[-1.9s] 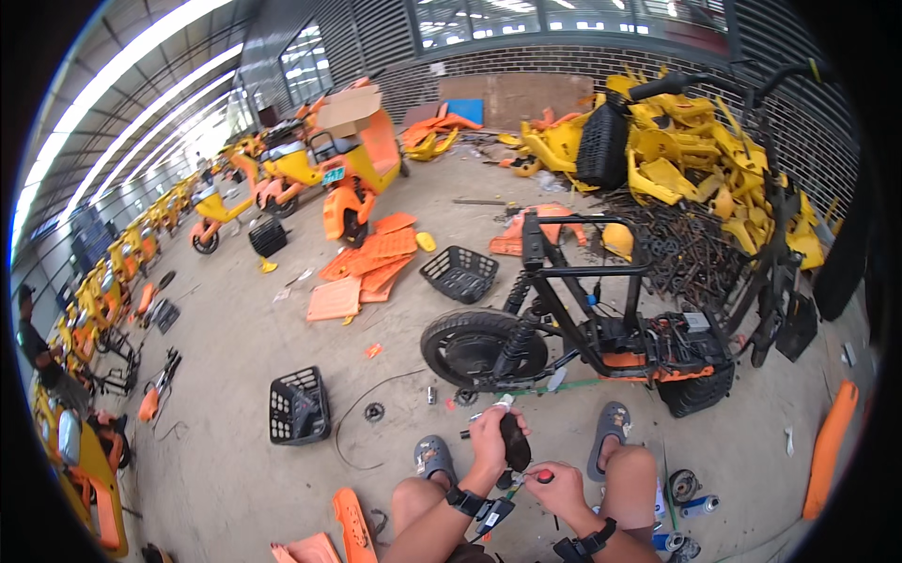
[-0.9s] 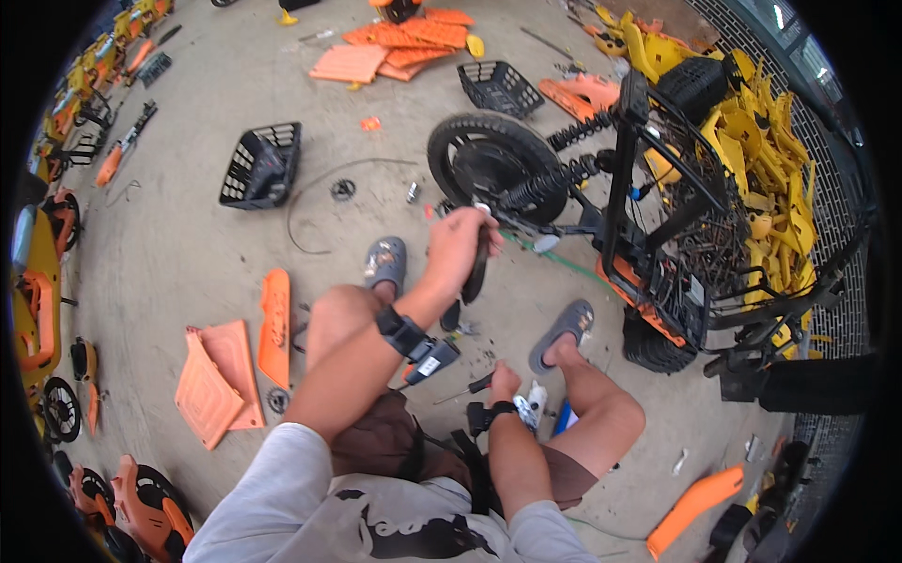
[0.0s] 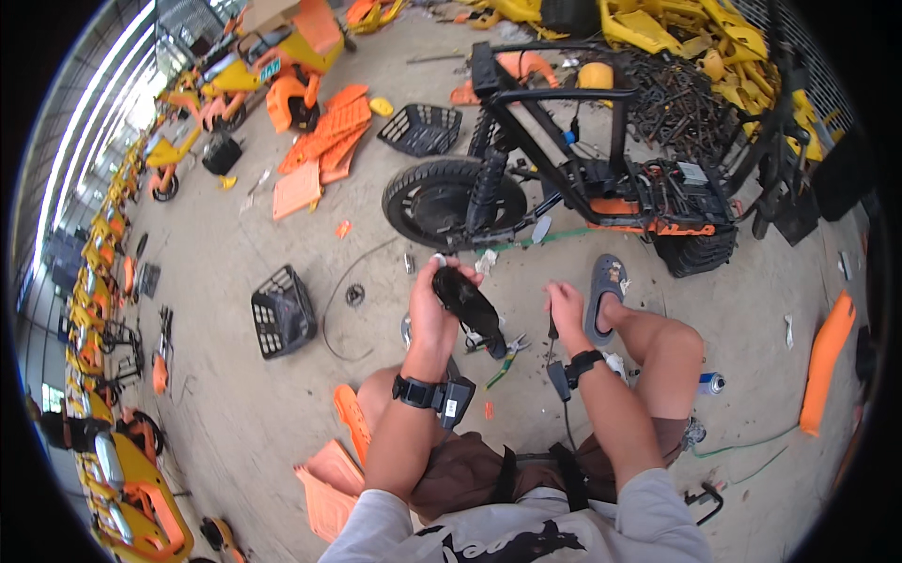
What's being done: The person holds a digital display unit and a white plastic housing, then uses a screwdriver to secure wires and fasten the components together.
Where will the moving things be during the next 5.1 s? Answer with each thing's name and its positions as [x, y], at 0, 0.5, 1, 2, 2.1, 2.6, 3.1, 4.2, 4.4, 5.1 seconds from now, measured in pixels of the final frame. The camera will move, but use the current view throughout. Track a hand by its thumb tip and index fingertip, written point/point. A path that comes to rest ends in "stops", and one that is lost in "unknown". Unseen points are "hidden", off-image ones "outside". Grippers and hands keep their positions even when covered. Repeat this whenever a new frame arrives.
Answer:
white digital display unit with cable: [445, 276] [479, 290] [484, 313] [484, 319] [483, 320] [480, 316] [459, 304] [460, 299] [466, 297] [462, 305]
dark oval display cover: [467, 303] [497, 305] [502, 308] [525, 307] [525, 308] [530, 303] [550, 290] [541, 300] [548, 294] [567, 297]
black and red screwdriver: [552, 329] [525, 334] [529, 335] [560, 372] [559, 372] [554, 373] [557, 367] [552, 371] [556, 370] [566, 378]
left hand: [432, 260]/[456, 265] [469, 265]/[492, 274] [474, 266]/[497, 276] [457, 260]/[489, 279] [454, 260]/[487, 278] [449, 261]/[480, 277] [418, 269]/[437, 270] stops
right hand: [547, 282]/[543, 290] [500, 333]/[516, 298] [499, 342]/[517, 308] [539, 317]/[523, 328] [539, 317]/[523, 328] [542, 309]/[521, 323] [569, 292]/[532, 294] [560, 297]/[525, 309] [572, 291]/[528, 300] [591, 295]/[543, 303]

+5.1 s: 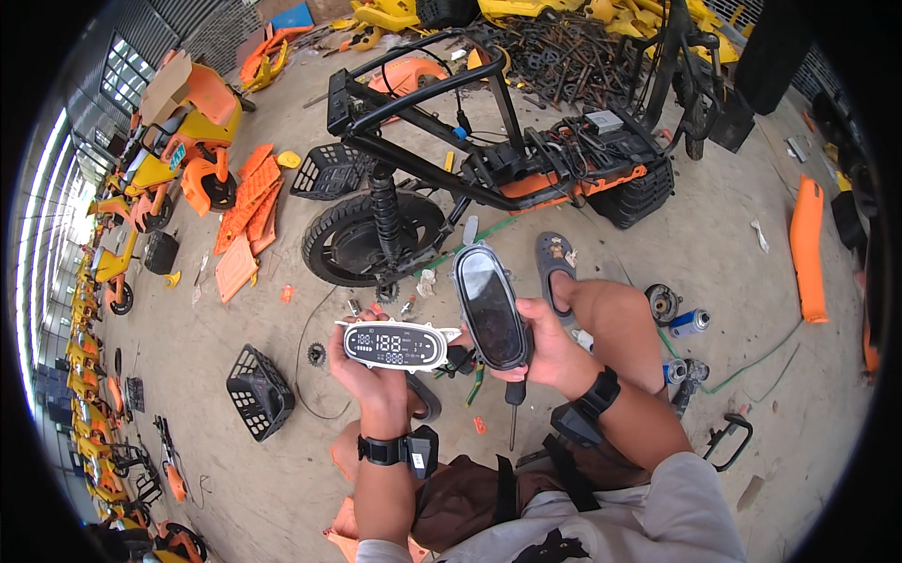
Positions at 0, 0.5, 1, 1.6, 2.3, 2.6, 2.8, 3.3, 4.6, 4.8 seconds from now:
white digital display unit with cable: [393, 345] [417, 319] [440, 311] [455, 302] [449, 310] [472, 279] [486, 259] [529, 220] [536, 213] [537, 214]
dark oval display cover: [490, 307] [506, 282] [511, 274] [519, 271] [501, 282] [531, 260] [547, 251] [586, 230] stops
black and red screwdriver: [516, 390] [524, 370] [525, 358] [521, 353] [513, 368] [520, 350] [525, 339] [551, 307] stops
left hand: [336, 329]/[353, 322] [360, 308]/[399, 299] [399, 297]/[445, 319] [461, 326]/[467, 321] [456, 330]/[457, 313] [463, 346]/[459, 310] [458, 354]/[456, 320] [434, 344]/[430, 323] [425, 343]/[424, 310] [429, 346]/[429, 313]
right hand: [516, 296]/[467, 321] [535, 269]/[485, 294] [532, 263]/[506, 287] [534, 260]/[514, 282] [526, 278]/[489, 294] [553, 258]/[517, 271] [572, 246]/[533, 252] [613, 226]/[576, 231] [621, 226]/[581, 224] [619, 226]/[580, 224]

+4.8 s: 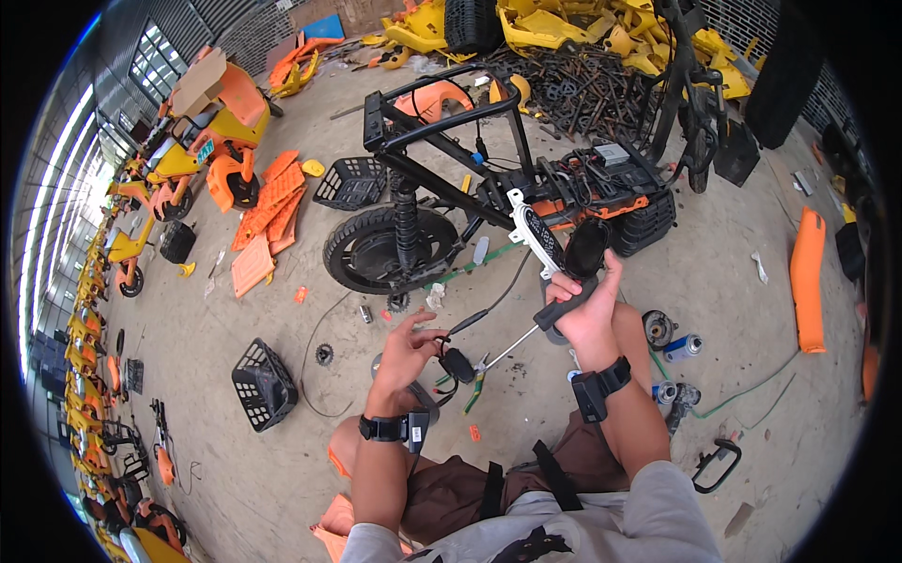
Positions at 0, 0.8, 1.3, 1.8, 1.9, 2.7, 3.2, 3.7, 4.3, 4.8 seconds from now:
white digital display unit with cable: [538, 235] [543, 233] [545, 231] [545, 231] [545, 232] [538, 234] [535, 236] [534, 237] [548, 229] [520, 256]
dark oval display cover: [585, 249] [589, 247] [591, 246] [591, 246] [591, 246] [584, 248] [584, 247] [582, 249] [595, 242] [565, 253]
left hand: [434, 347]/[437, 317] [438, 343]/[448, 326] [440, 346]/[451, 330] [446, 346]/[462, 337] [446, 348]/[464, 337] [453, 349]/[458, 328] [467, 358]/[477, 340] [467, 358]/[471, 338] [434, 339]/[470, 327] [381, 315]/[445, 307]
right hand: [610, 248]/[575, 245] [612, 250]/[577, 244] [614, 247]/[580, 241] [613, 248]/[580, 241] [614, 247]/[580, 241] [608, 246]/[578, 252] [608, 248]/[574, 245] [607, 248]/[572, 245] [621, 244]/[595, 253] [584, 247]/[567, 265]

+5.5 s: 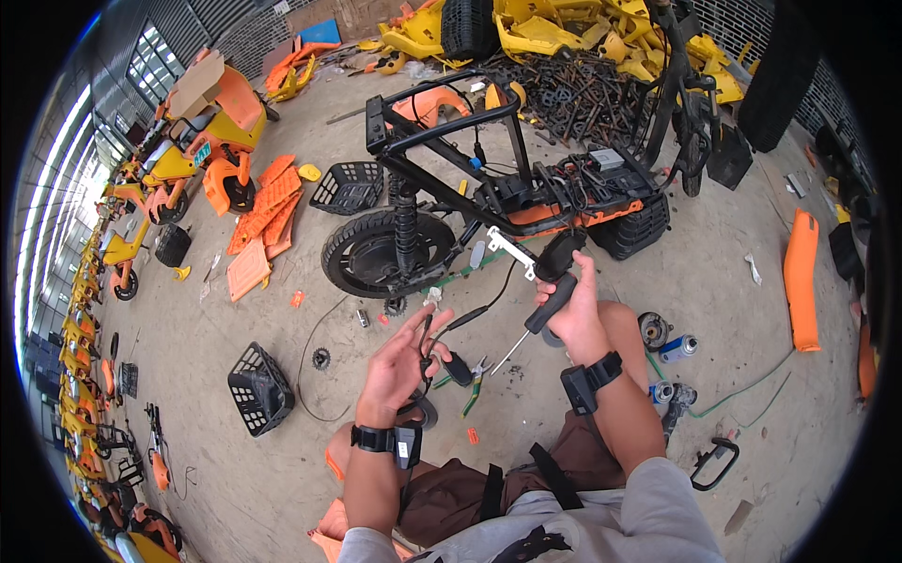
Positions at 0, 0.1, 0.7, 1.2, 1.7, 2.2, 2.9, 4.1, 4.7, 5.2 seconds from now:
white digital display unit with cable: [514, 252] [517, 246] [520, 238] [515, 236] [493, 255] [491, 253] [493, 253] [485, 257] [476, 276] [475, 290]
dark oval display cover: [560, 253] [565, 253] [574, 249] [571, 250] [548, 263] [544, 267] [547, 262] [535, 267] [521, 272] [519, 289]
black and red screwdriver: [540, 318] [540, 315] [541, 314] [538, 317] [520, 332] [517, 333] [518, 333] [517, 333] [516, 338] [524, 349]
left hand: [398, 324]/[436, 309] [418, 331]/[442, 314] [449, 349]/[460, 336] [451, 350]/[463, 338] [452, 350]/[464, 338] [459, 353]/[467, 342] [470, 360]/[475, 347] [474, 364]/[477, 342] [483, 363]/[483, 369] [443, 336]/[463, 348]
right hand: [575, 251]/[556, 268] [582, 249]/[557, 263] [591, 248]/[568, 259] [589, 250]/[564, 261] [560, 263]/[537, 272] [560, 264]/[534, 272] [560, 265]/[532, 273] [553, 269]/[528, 276] [532, 271]/[515, 287] [525, 287]/[520, 300]

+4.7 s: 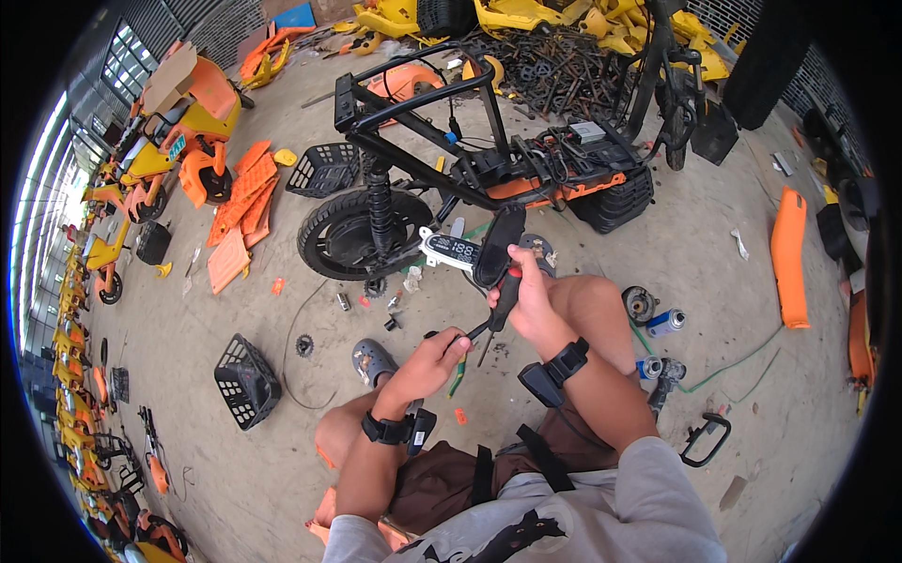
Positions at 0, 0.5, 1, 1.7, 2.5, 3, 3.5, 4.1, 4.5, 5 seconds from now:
white digital display unit with cable: [455, 252] [455, 266] [393, 279] [373, 271] [395, 281] [418, 285] [424, 323] [443, 283] [449, 293] [449, 294]
dark oval display cover: [499, 245] [479, 270] [430, 284] [458, 276] [514, 362] [518, 372] stops
black and red screwdriver: [499, 315] [508, 326] [504, 333] [508, 324] [520, 400] [497, 377] [483, 362] [495, 338] [504, 311] [510, 318]
left hand: [466, 341]/[466, 348] [423, 316]/[445, 327] [390, 294]/[411, 293] [387, 293]/[399, 288] [384, 325]/[383, 305] [389, 323]/[381, 319] [382, 297]/[393, 295] [429, 296]/[432, 277] [432, 300]/[437, 277] [423, 303]/[412, 277]
right hand: [514, 245]/[496, 262] [507, 262]/[502, 276] [497, 275]/[487, 284] [488, 279]/[485, 292] [528, 368]/[521, 379] [503, 343]/[497, 346] [440, 338]/[426, 330] [463, 312]/[459, 299] [478, 289]/[475, 276] [486, 282]/[488, 265]

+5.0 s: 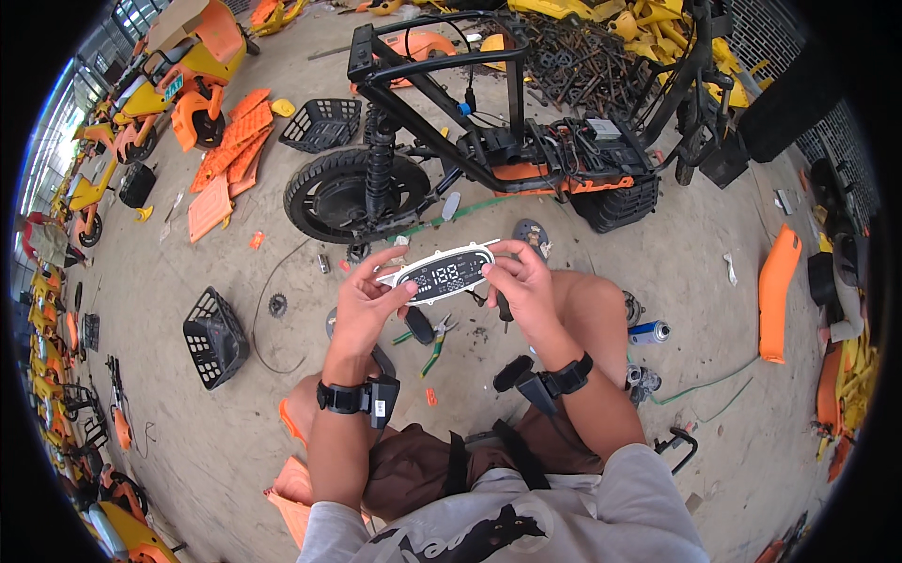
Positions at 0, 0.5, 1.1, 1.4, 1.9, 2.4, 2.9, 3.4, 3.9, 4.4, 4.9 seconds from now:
white digital display unit with cable: [444, 274] [448, 260] [425, 283] [423, 293] [425, 295] [427, 298] [440, 295] stops
black and red screwdriver: [505, 308] [503, 308] [509, 287] [486, 314] [483, 312] [483, 307] [489, 308] stops
left hand: [415, 281]/[406, 250] [424, 272]/[399, 228] [406, 263]/[398, 244] [411, 264]/[411, 257] [417, 266]/[412, 260] [419, 266]/[416, 264] [447, 296]/[430, 261] [467, 324]/[443, 267] stops
right hand: [485, 267]/[489, 248] [492, 261]/[499, 250] [475, 285]/[477, 272] [450, 322]/[443, 295] [448, 319]/[441, 302] [450, 313]/[442, 304] [457, 304]/[455, 290] [462, 296]/[460, 287] stops

